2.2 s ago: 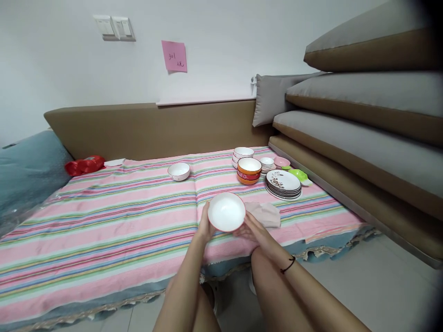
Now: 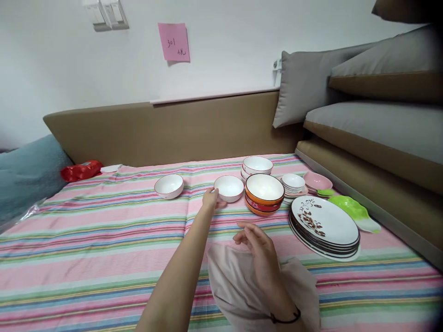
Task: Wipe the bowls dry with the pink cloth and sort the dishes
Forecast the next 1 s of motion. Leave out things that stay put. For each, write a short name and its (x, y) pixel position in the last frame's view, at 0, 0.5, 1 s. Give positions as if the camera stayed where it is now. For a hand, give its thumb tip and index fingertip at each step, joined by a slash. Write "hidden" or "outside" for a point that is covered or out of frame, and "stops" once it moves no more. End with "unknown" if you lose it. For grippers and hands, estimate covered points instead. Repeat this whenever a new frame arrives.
left hand: (220, 187)/(217, 186) (226, 187)/(219, 185) (221, 203)/(220, 208)
right hand: (246, 227)/(239, 226) (239, 229)/(233, 230) (258, 225)/(253, 226)

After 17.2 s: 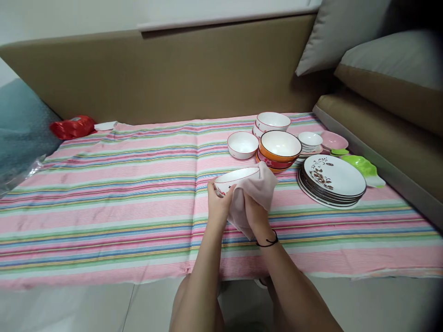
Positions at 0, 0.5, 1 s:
pale pink cloth: (255, 192) (257, 206) hidden
left hand: (235, 183)/(222, 179) (203, 180)/(229, 175) (214, 179)/(228, 179)
right hand: (243, 183)/(249, 173) (268, 173)/(250, 168) unknown

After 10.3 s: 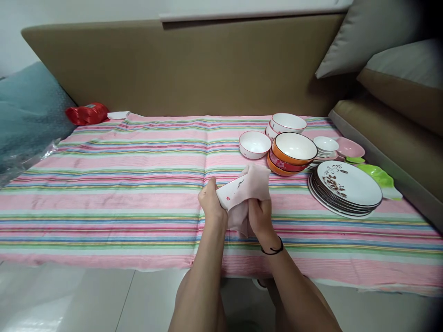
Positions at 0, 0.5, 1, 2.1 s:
pale pink cloth: (251, 192) (240, 192) (246, 195) (227, 187)
right hand: (249, 190)/(245, 182) (234, 200)/(237, 179) (239, 196)/(240, 180) (223, 203)/(216, 194)

